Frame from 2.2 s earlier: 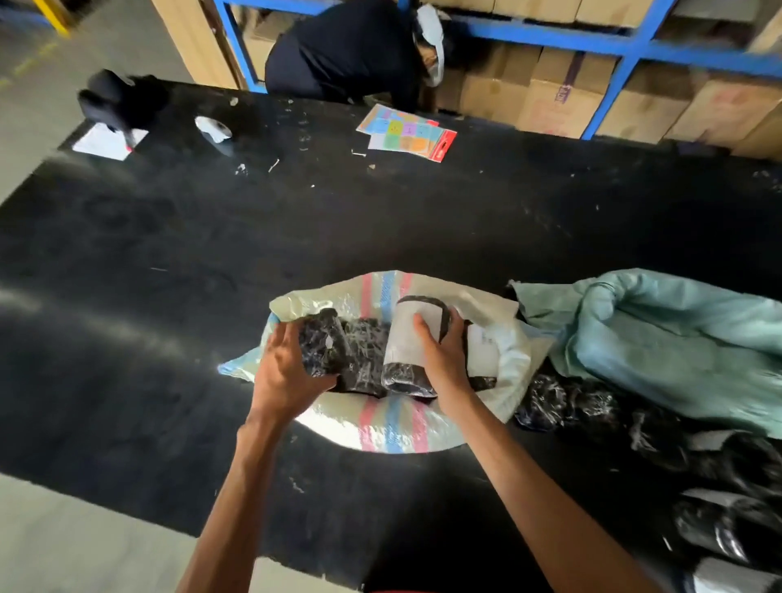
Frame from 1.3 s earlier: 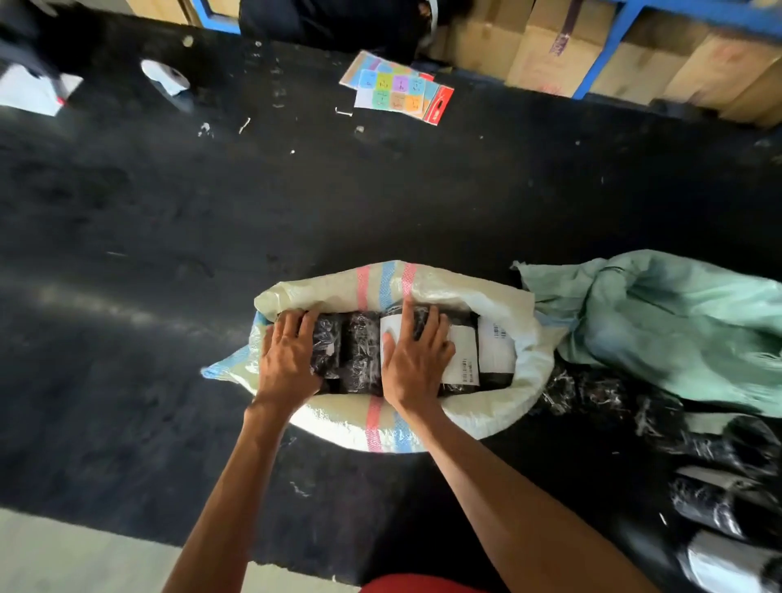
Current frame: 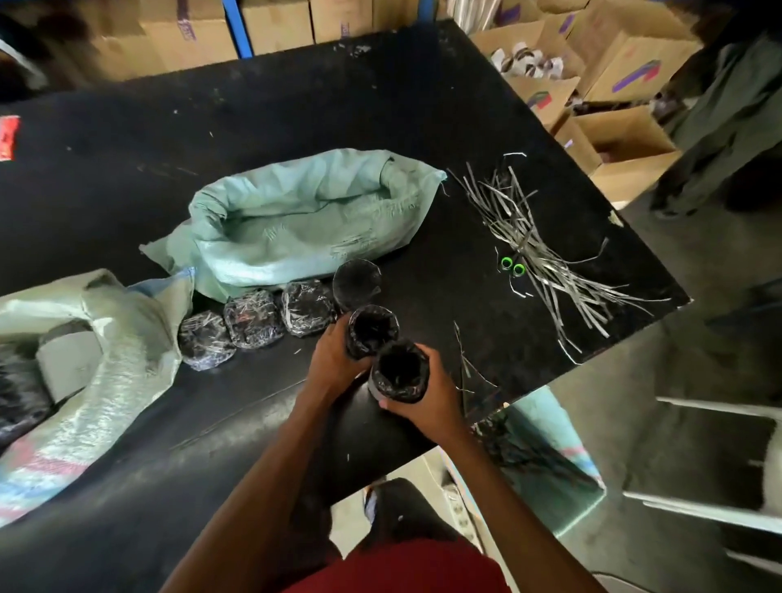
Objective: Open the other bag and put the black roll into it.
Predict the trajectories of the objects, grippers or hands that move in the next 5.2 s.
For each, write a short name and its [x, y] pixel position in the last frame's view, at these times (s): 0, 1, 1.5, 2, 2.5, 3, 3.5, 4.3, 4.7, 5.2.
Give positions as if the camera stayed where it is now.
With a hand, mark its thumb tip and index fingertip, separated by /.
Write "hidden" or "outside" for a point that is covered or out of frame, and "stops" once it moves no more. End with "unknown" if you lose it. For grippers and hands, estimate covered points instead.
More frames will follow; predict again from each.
black wrapped roll with white label: [370, 333] [0, 465] outside outside stops
black wrapped roll with white label: [400, 372] [126, 405] [10, 352] [15, 358] [23, 351] stops
small black wrapped roll: [205, 340] [205, 340] [205, 340] [205, 340] [205, 340] [212, 333] [173, 336] outside outside hidden
small black wrapped roll: [307, 307] [307, 307] [307, 307] [307, 307] [307, 307] [299, 306] [288, 305] outside outside outside
left hand: [384, 356]/[361, 315] outside outside outside [154, 341]/[130, 309] [224, 347]/[202, 304] [209, 361]/[156, 307] outside outside outside
right hand: [378, 404]/[412, 349] [63, 375]/[104, 380] outside/[12, 303] outside/[31, 308] [244, 309]/[253, 266] [309, 327]/[284, 277] [283, 337]/[276, 272] outside outside [38, 360]/[23, 291]

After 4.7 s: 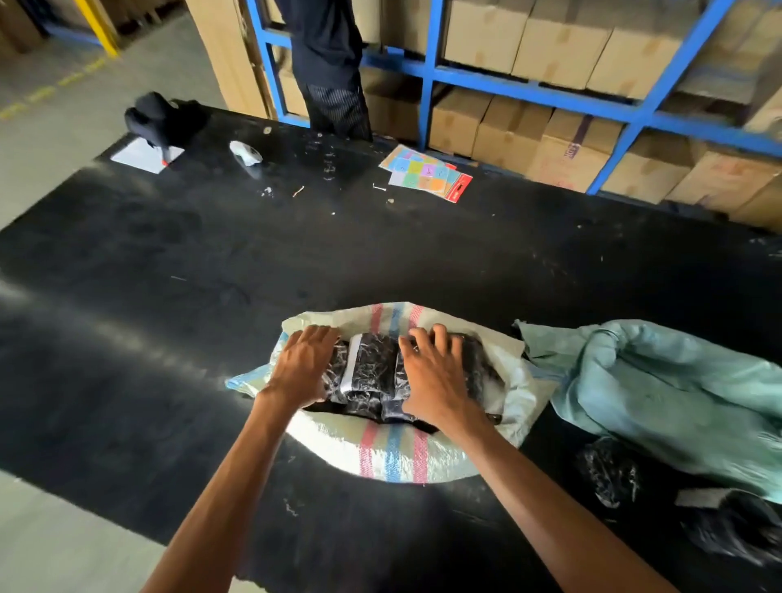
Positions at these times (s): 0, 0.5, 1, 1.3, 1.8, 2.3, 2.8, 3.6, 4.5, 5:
small black wrapped roll: [610, 471] [610, 471] [610, 471] [619, 469] [620, 496] [465, 425] [380, 353] [379, 357] [367, 361] [367, 361]
black wrapped roll with white label: [731, 523] [731, 523] [731, 523] [726, 518] [747, 511] [573, 415] [516, 380] [516, 381] [510, 387] [510, 387]
left hand: [326, 387]/[337, 329] [428, 395]/[425, 329] [672, 550]/[649, 458] [648, 525]/[619, 438] [657, 546]/[628, 470] [521, 479]/[478, 402] [406, 396]/[382, 332] [398, 396]/[391, 328] [280, 359]/[273, 366] [287, 374]/[272, 379]
right hand: [412, 397]/[404, 338] [537, 430]/[562, 374] [749, 558]/outside [711, 538]/[777, 513] [733, 519]/outside [556, 460]/[596, 398] [532, 357]/[512, 360] [496, 368]/[546, 364] [535, 367]/[528, 386] [546, 373]/[533, 383]

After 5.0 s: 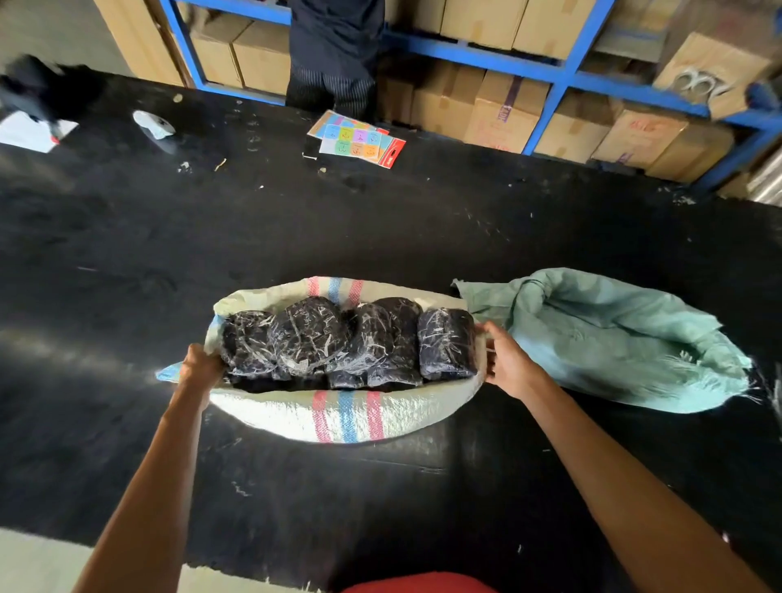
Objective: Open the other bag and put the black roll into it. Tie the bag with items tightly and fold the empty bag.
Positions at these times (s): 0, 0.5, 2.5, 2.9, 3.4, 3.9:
white woven sack with pink and blue stripes: [348, 411] [385, 432] [672, 423] [660, 360] [764, 417] outside
left hand: [221, 356]/[206, 364] [257, 346]/[254, 365] [572, 158]/[570, 167] [460, 82]/[443, 43] [695, 58]/[724, 29] [753, 12]/[756, 30]
right hand: [478, 324]/[466, 335] [519, 344]/[505, 350] outside outside outside outside

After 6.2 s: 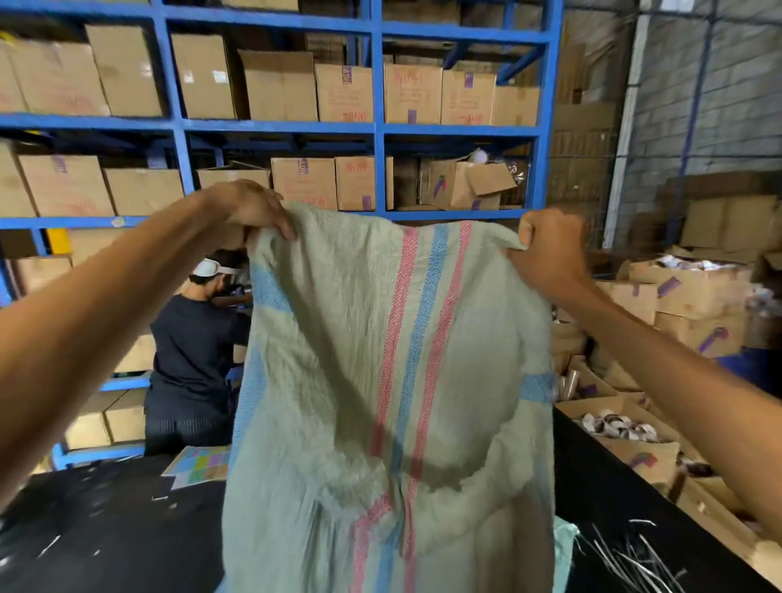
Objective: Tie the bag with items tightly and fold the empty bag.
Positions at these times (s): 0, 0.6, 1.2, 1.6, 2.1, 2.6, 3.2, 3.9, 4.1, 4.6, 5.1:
white woven sack with pink and blue stripes: [397, 440] [404, 410] [421, 419] [401, 430] [415, 417] [422, 400] [393, 432] [398, 415] [399, 399] [382, 411] [361, 412]
left hand: [289, 243]/[291, 219] [411, 262]/[379, 232] [455, 280]/[464, 268] [376, 236]/[370, 232] [367, 233]/[360, 233] [470, 265]/[476, 264] [414, 248]/[413, 255] [406, 233]/[406, 249] [418, 250]/[422, 254] [378, 289]/[390, 287] [350, 274]/[385, 236]
right hand: [512, 245]/[526, 248] [468, 235]/[457, 236] [490, 213]/[467, 215] [462, 332]/[457, 340] [555, 231]/[563, 234] [451, 211]/[455, 204] [403, 381]/[406, 392] [451, 211]/[452, 202] [440, 205]/[425, 188] [430, 231]/[456, 233] [371, 311]/[368, 302]

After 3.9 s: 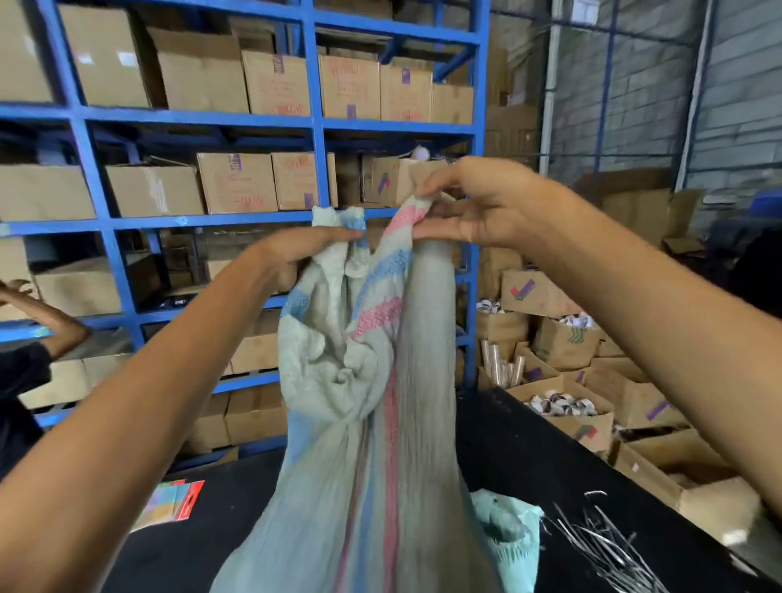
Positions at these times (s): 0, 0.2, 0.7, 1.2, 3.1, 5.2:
white woven sack with pink and blue stripes: [373, 434] [375, 417] [354, 431] [332, 437] [377, 468] outside
left hand: [366, 230]/[366, 247] [387, 247]/[386, 252] [341, 294]/[354, 291] [308, 279]/[344, 234] [395, 376]/[382, 352] [464, 502]/[457, 513]
right hand: [419, 203]/[420, 192] [404, 197]/[387, 178] [393, 226]/[419, 228] [333, 319]/[330, 310] [338, 280]/[337, 272] [434, 457]/[428, 425]

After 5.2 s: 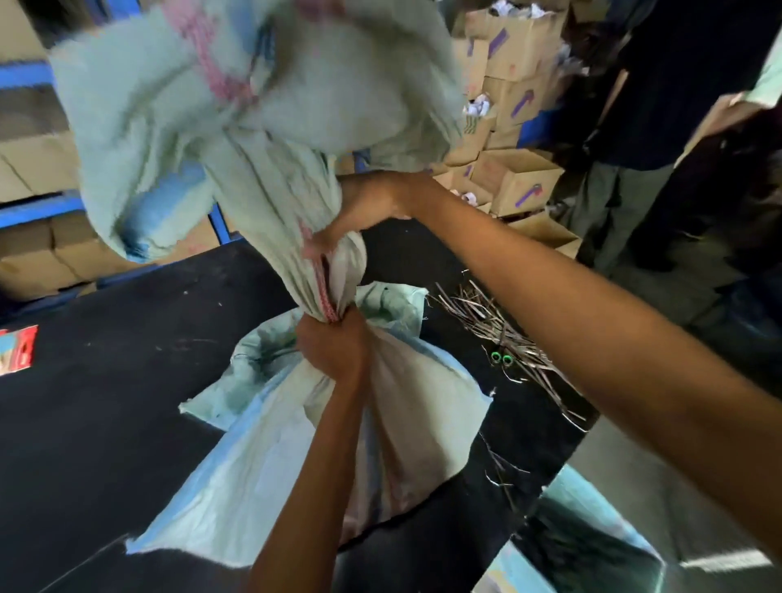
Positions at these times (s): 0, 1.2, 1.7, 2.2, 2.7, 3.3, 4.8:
white woven sack with pink and blue stripes: [354, 422] [385, 394] [384, 386] [381, 397] [360, 413] [337, 401] [344, 398]
thin grey tie strip: hidden [495, 322] [493, 298] [412, 310] [343, 331] [317, 328] [341, 322]
left hand: [346, 299]/[340, 310] [374, 344]/[358, 359] [380, 334]/[357, 346] [357, 327]/[357, 323] [277, 342]/[307, 330] [282, 325]/[255, 334] [309, 309]/[277, 355]
right hand: [299, 254]/[295, 218] [493, 318]/[499, 322] [494, 294]/[493, 297] [413, 310]/[411, 311] [356, 324]/[352, 328] [332, 328]/[348, 332] [361, 313]/[366, 321]

